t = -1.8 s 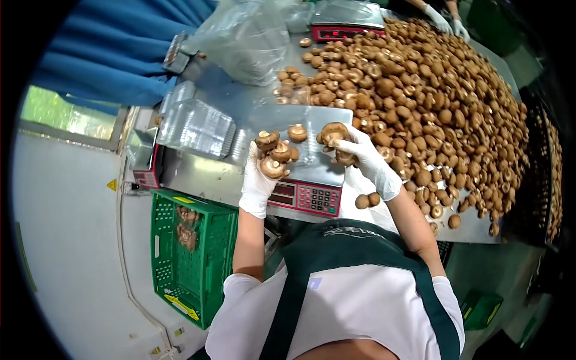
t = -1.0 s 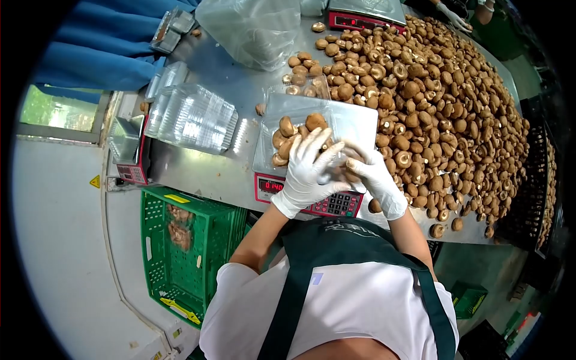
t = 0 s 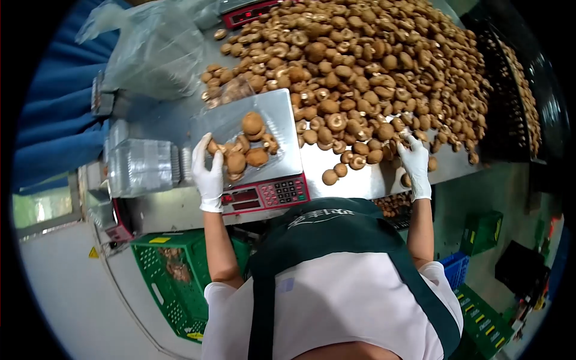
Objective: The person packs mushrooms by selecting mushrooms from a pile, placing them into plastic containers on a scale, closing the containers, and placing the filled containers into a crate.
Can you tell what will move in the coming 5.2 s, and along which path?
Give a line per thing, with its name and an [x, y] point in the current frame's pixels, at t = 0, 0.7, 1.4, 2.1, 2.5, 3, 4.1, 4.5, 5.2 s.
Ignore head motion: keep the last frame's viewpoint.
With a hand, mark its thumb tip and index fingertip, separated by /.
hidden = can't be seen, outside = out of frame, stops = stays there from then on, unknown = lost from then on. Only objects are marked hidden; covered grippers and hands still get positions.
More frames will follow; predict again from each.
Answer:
handful of brown mushrooms: [229, 155] [235, 151] [240, 148] [231, 156] stops
brown mushroom: hidden [375, 131] [293, 126] [260, 140] stops
brown mushroom: hidden hidden hidden hidden hidden hidden [323, 98] [221, 134] [214, 145]
left hand: [219, 152]/[210, 137] [266, 147]/[263, 123] [228, 145]/[224, 133] [298, 167]/[291, 154] [257, 132]/[255, 130] [204, 221]/[201, 221] [182, 198]/[177, 193] [188, 170]/[185, 164] [189, 160]/[186, 154]
right hand: [397, 143]/[402, 137] [383, 136]/[380, 120] [305, 130]/[295, 112] [335, 174]/[329, 155] [428, 184]/[435, 174] [366, 101]/[368, 88] [316, 105]/[319, 93] [223, 146]/[211, 130] [237, 156]/[227, 132]

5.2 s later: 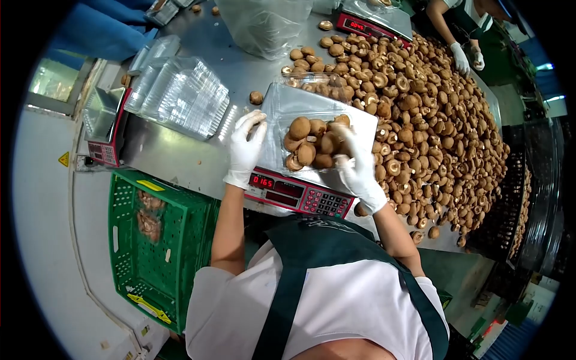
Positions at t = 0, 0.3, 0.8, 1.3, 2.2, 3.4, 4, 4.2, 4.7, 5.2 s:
clear plastic clamshell container: [315, 141] [315, 141] [317, 140] [324, 140] [317, 148] [196, 212] [152, 253] [152, 250] [122, 268] hidden
left hand: [263, 125]/[262, 117] [256, 101]/[251, 92] [281, 75]/[274, 71] [284, 145]/[282, 137] [271, 166]/[265, 157] [194, 244]/[184, 211] [142, 256]/[151, 255] [141, 254]/[146, 260] [128, 157]/[122, 149] [186, 88]/[184, 91]
right hand: [336, 156]/[338, 128] [406, 143]/[403, 132] [391, 149]/[392, 140] [384, 152]/[384, 141] [347, 184]/[351, 178] [236, 225]/[230, 213] [238, 214]/[236, 212] [245, 214]/[244, 211] [262, 213]/[265, 214] [344, 222]/[342, 218]

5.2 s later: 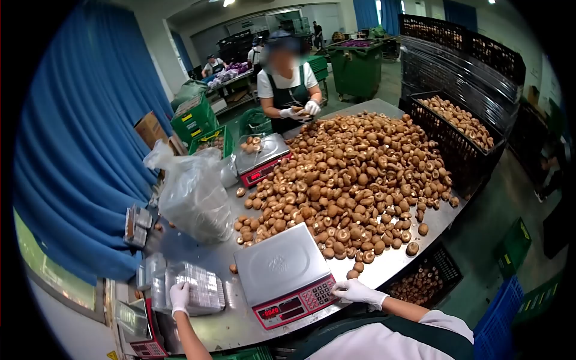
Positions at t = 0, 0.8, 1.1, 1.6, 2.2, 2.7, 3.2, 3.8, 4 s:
clear plastic clamshell container: [196, 288] [212, 265] [279, 261] stops
handful of brown mushrooms: hidden hidden hidden hidden [401, 223] [396, 218] [398, 240] stops
left hand: [186, 282]/[186, 285] [241, 262]/[236, 259] [295, 275]/[290, 272] [389, 232]/[386, 226] [402, 225]/[403, 219] [398, 218]/[398, 212] [388, 223]/[402, 231] [389, 232]/[397, 232] [391, 231]/[398, 231]
right hand: [332, 293]/[332, 292] [386, 239]/[385, 240] [421, 225]/[420, 225] [408, 227]/[405, 218] [434, 205]/[429, 209] [414, 238]/[413, 240] [405, 227]/[400, 222] [411, 207]/[412, 198] [406, 212]/[400, 205]

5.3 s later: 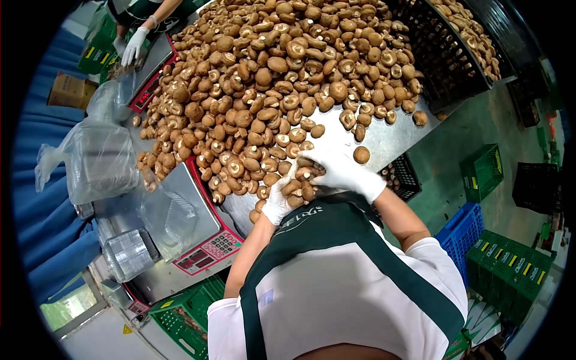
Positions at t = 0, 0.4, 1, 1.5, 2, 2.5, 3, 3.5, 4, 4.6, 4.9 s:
handful of brown mushrooms: [300, 184] [287, 183] [274, 154] [282, 147] [161, 227] [172, 219] [166, 227] stops
handful of brown mushrooms: hidden hidden [323, 115] [307, 135] [168, 221] stops
handful of brown mushrooms: hidden hidden hidden hidden hidden hidden hidden hidden [276, 116] [257, 143] [265, 144]
left hand: [288, 175]/[299, 163] [266, 177]/[288, 157] [277, 163]/[268, 138] [278, 162]/[269, 144] [155, 238]/[141, 231] [158, 228]/[148, 221] [245, 178]/[240, 161] [239, 183]/[233, 166] [274, 170]/[269, 149] [254, 197]/[244, 178] [261, 194]/[254, 177]
right hand: [313, 179]/[302, 156] [332, 103]/[334, 83] [329, 127]/[324, 106] [306, 147]/[303, 133] [171, 241]/[155, 217] [235, 149]/[228, 137] [265, 141]/[257, 123] [263, 139]/[253, 123] [282, 126]/[280, 114] [261, 148]/[250, 133] [263, 151]/[258, 137]

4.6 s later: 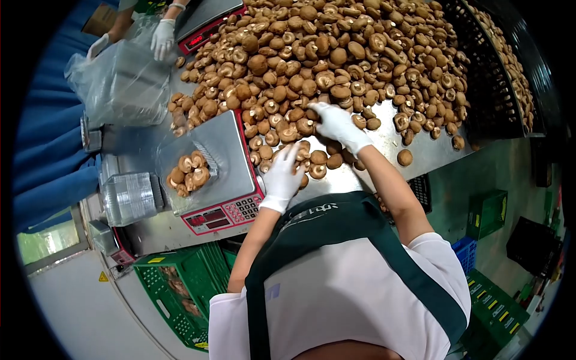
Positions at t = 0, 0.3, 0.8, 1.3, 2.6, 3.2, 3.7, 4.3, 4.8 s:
clear plastic clamshell container: [190, 173] [190, 173] [190, 173] [190, 173] [190, 173] [191, 172] [173, 185] [180, 183] [200, 240]
handful of brown mushrooms: [299, 153] [302, 154] [271, 135] [285, 133] [179, 174] hidden hidden hidden hidden
handful of brown mushrooms: [315, 115] [324, 118] [306, 131] [314, 128] [193, 169] hidden hidden hidden hidden
left hand: [301, 166]/[297, 144] [307, 166]/[307, 146] [286, 149]/[276, 130] [293, 150]/[288, 138] [142, 192]/[142, 184] [153, 156]/[152, 154] [159, 197]/[156, 188] [184, 212]/[182, 209] [196, 237]/[182, 236]
right hand: [320, 121]/[312, 103] [323, 124]/[321, 109] [307, 141]/[309, 124] [311, 137]/[308, 117] [200, 154]/[202, 135] [197, 165]/[187, 149] [204, 160]/[208, 143] [217, 170]/[217, 167] [218, 198]/[208, 204]

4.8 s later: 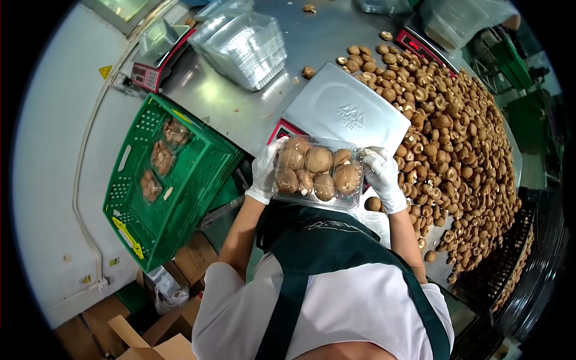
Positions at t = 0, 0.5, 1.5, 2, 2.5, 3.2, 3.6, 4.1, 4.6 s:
clear plastic clamshell container: [319, 171] [268, 166] [127, 204] [112, 189] hidden hidden hidden hidden hidden
clear plastic clamshell container: hidden hidden hidden hidden [255, 53] [347, 107] [347, 117] stops
handful of brown mushrooms: hidden hidden hidden hidden hidden [450, 190] [457, 230] [451, 207] [451, 208]
handful of brown mushrooms: hidden hidden hidden hidden hidden hidden hidden [446, 189] [452, 175]
left hand: [290, 156]/[284, 142] [236, 175]/[233, 146] [122, 192]/[117, 195] [224, 47]/[224, 37] [238, 33]/[236, 40] [329, 129]/[329, 123] [434, 192]/[441, 182] [446, 192]/[449, 186] [450, 185]/[455, 175]
right hand: [365, 162]/[364, 159] [300, 181]/[297, 167] [268, 171]/[268, 168] [285, 178]/[288, 175] [352, 209]/[352, 206] [452, 198]/[456, 189] [460, 237]/[463, 223] [449, 207]/[454, 203] [448, 207]/[451, 206]

